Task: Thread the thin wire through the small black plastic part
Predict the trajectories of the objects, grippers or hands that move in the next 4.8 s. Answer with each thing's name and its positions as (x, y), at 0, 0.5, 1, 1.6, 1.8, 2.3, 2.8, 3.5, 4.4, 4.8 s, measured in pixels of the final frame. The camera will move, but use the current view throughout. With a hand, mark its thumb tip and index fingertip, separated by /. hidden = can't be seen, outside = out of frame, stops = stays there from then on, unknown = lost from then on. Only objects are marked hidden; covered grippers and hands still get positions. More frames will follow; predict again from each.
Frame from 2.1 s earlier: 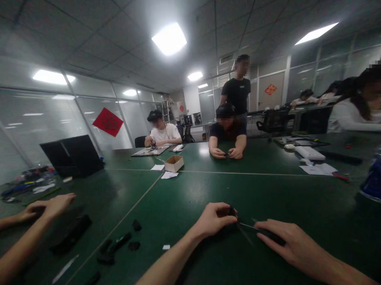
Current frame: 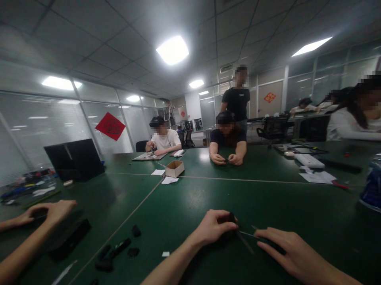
small black plastic part: (232, 219) (231, 217) (236, 226) (231, 216) stops
thin black-handled screwdriver: (263, 239) (262, 237) (274, 215) (264, 236) (265, 237) (268, 229) (264, 236) stops
left hand: (238, 227)/(240, 224) (237, 224)/(239, 225) (241, 231)/(243, 232) (238, 222)/(240, 222) stops
right hand: (261, 243)/(251, 237) (262, 242)/(251, 233) (269, 216)/(259, 213) (263, 239)/(255, 235) (263, 240)/(255, 237) (264, 230)/(255, 224) (263, 240)/(255, 238) (262, 240)/(255, 238) (267, 245)/(254, 236) (267, 245)/(255, 237)

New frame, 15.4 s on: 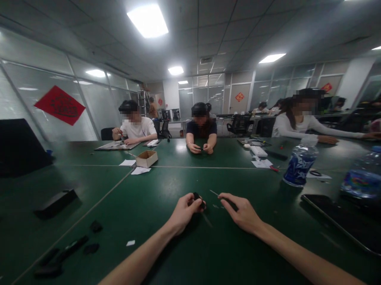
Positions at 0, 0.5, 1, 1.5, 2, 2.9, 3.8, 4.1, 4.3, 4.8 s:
small black plastic part: (198, 199) (198, 200) (198, 200) (199, 201) (211, 208) (195, 198) stops
thin black-handled screwdriver: (224, 199) (221, 211) (221, 212) (221, 212) (220, 189) (216, 207) (216, 211) stops
left hand: (204, 199)/(204, 202) (201, 197)/(203, 198) (203, 200)/(204, 201) (203, 201)/(204, 199) (218, 212)/(217, 213) (189, 189)/(197, 194) (195, 198)/(194, 188) (197, 198)/(194, 189) (197, 199)/(193, 190) (198, 201)/(196, 193)
right hand: (223, 202)/(216, 199) (220, 214)/(215, 212) (219, 215)/(214, 214) (221, 215)/(215, 213) (220, 192)/(216, 190) (214, 209)/(210, 208) (214, 213)/(209, 210) stops

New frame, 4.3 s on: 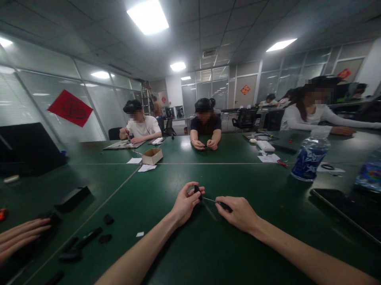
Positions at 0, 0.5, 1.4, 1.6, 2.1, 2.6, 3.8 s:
small black plastic part: (198, 192) (198, 193) (199, 196) (197, 196) (198, 195) (193, 195) (204, 195)
thin black-handled screwdriver: (219, 203) (219, 205) (219, 207) (218, 207) (234, 182) (238, 179) hidden
left hand: (201, 193)/(197, 184) (202, 195)/(200, 187) (202, 195)/(203, 193) (202, 194)/(202, 193) (202, 193)/(202, 194) (197, 193)/(198, 192) (203, 194)/(201, 194)
right hand: (218, 204)/(214, 203) (219, 206)/(213, 204) (219, 209)/(215, 209) (217, 208)/(213, 206) (231, 180)/(228, 182) (233, 180)/(234, 180) (206, 201)/(206, 197)

